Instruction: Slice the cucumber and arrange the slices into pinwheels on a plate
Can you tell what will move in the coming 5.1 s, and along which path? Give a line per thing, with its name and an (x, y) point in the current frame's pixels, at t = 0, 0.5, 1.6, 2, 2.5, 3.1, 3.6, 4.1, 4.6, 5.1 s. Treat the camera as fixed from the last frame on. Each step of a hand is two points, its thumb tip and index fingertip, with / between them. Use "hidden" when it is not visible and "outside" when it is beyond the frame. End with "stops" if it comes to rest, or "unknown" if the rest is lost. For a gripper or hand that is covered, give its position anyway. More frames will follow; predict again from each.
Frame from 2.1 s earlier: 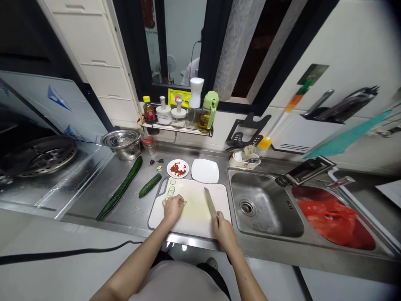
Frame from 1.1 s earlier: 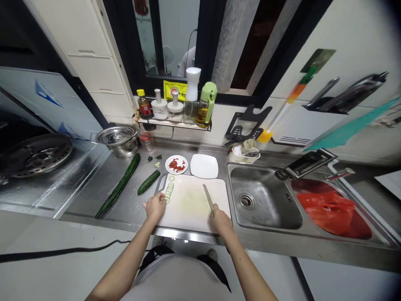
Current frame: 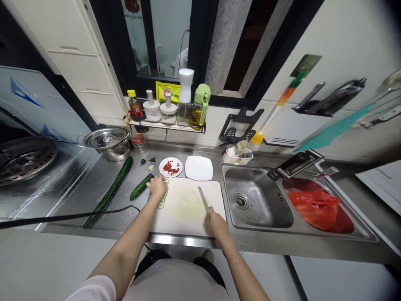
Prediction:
kitchen knife with black handle: (207, 207) (206, 207) (196, 217) (191, 222) (190, 222) (188, 219) (188, 219) (190, 214) (193, 211) (202, 218)
thin cucumber slice: (166, 181) (176, 188) (179, 201) stops
left hand: (165, 182)/(165, 181) (174, 187)/(173, 185) (175, 201)/(176, 199) stops
right hand: (211, 215)/(209, 214) (210, 215)/(208, 213) (203, 227)/(200, 225) (199, 232)/(196, 231) (199, 236)/(194, 230) (194, 232)/(191, 226) (194, 231)/(190, 225) (199, 226)/(194, 220) (202, 217)/(196, 215) (207, 225)/(206, 225)

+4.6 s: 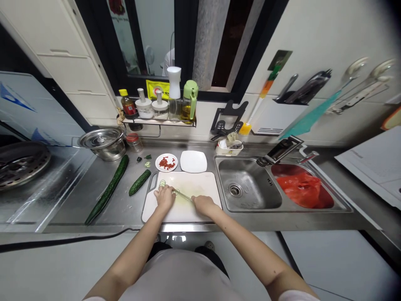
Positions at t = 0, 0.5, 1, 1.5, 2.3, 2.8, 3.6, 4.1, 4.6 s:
kitchen knife with black handle: (190, 199) (199, 204) (199, 206) (193, 205) (213, 202) (216, 199) (215, 195) stops
thin cucumber slice: (176, 191) (178, 191) (176, 193) (159, 201) stops
left hand: (173, 193)/(175, 191) (174, 191)/(174, 190) (173, 193)/(175, 193) (157, 200)/(159, 199) (155, 200)/(156, 200) (156, 200)/(157, 199) (167, 190)/(168, 189) (180, 177)/(180, 175) (184, 169)/(183, 170)
right hand: (199, 203)/(194, 202) (204, 210)/(203, 210) (204, 213)/(203, 213) (199, 212)/(199, 213) (214, 200)/(214, 202) (216, 197)/(216, 198) (215, 197)/(218, 197) (216, 192)/(219, 192) (208, 167)/(210, 169)

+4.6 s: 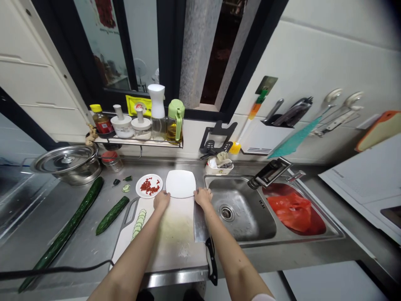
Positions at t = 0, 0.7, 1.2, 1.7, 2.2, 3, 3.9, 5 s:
white square plate: (181, 184) (183, 187) (170, 221) (166, 226) stops
thin cucumber slice: (136, 237) (136, 237) (136, 237) (136, 237) (136, 237) (136, 237) (132, 243) (157, 248)
left hand: (168, 193)/(168, 194) (168, 198)/(168, 201) (152, 237)/(150, 240) (148, 243)/(147, 245) (148, 244)/(148, 245) (131, 241)/(130, 242) (132, 244)/(131, 244) (158, 250)/(156, 252)
right hand: (196, 191)/(198, 192) (197, 195)/(199, 197) (188, 231)/(192, 235) (185, 237)/(188, 239) (185, 237)/(187, 239) (186, 235)/(188, 234) (193, 237)/(193, 234) (162, 248)/(158, 252)

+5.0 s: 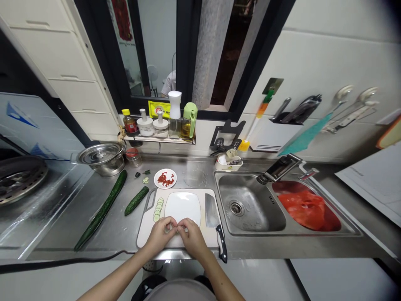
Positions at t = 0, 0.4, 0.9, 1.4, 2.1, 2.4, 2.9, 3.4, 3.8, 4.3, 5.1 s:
thin cucumber slice: (175, 227) (181, 221) (178, 217) (178, 214) (179, 214) (180, 209) (181, 202) (181, 199) stops
left hand: (177, 227)/(176, 229) (177, 218)/(176, 222) (179, 213)/(177, 212) (178, 213)/(177, 205) (178, 210)/(178, 201) (179, 206)/(179, 199) (180, 201)/(180, 197) (178, 199)/(180, 197) (178, 196)/(180, 193) stops
right hand: (180, 226)/(177, 229) (184, 217)/(182, 221) (179, 217)/(179, 219) (180, 214)/(180, 216) (181, 211)/(181, 214) (182, 207)/(182, 210) (184, 202)/(183, 204) (184, 200)/(183, 201) (184, 197)/(185, 197) (185, 197)/(186, 197) (184, 200)/(183, 199)

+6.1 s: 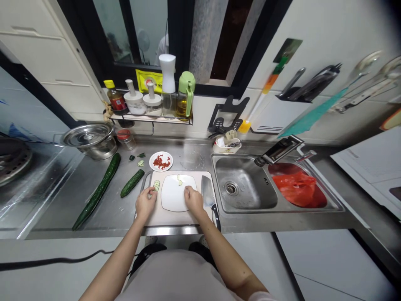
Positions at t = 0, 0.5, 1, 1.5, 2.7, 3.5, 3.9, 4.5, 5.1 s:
thin cucumber slice: (152, 200) (151, 201) (152, 200) (156, 197) (170, 193) (172, 195) (173, 194) (177, 185) (178, 181)
left hand: (154, 191)/(154, 188) (151, 201)/(148, 201) (151, 200)/(149, 200) (156, 196)/(151, 196) (169, 188)/(170, 187) (174, 193)/(172, 185) (174, 191)/(172, 184) (177, 186)/(174, 183) (176, 181)/(175, 180)
right hand: (187, 190)/(186, 188) (187, 196)/(186, 194) (188, 198)/(186, 197) (185, 197)/(183, 196) (173, 190)/(173, 192) (175, 194)/(175, 197) (173, 193)/(176, 196) (181, 185)/(180, 186) (183, 179)/(181, 179)

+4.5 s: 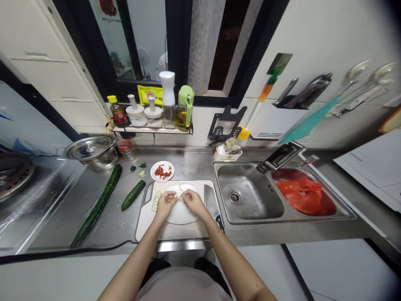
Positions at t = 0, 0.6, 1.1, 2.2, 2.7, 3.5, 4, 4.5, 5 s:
thin cucumber slice: (179, 196) (180, 191) (180, 189) (182, 187) (181, 187) (182, 188) (182, 191) stops
left hand: (179, 197)/(175, 194) (178, 192)/(176, 190) (177, 191)/(178, 189) (180, 189)/(177, 189) (180, 189)/(177, 189) (179, 189)/(178, 189) (178, 189)/(179, 190) (175, 198)/(175, 197) (152, 213)/(149, 209)
right hand: (183, 196)/(182, 197) (184, 189)/(182, 189) (183, 187)/(182, 187) (186, 189)/(185, 189) (186, 189)/(184, 189) (187, 191)/(185, 190) (184, 197)/(183, 194) (189, 204)/(186, 201) (197, 209)/(193, 206)

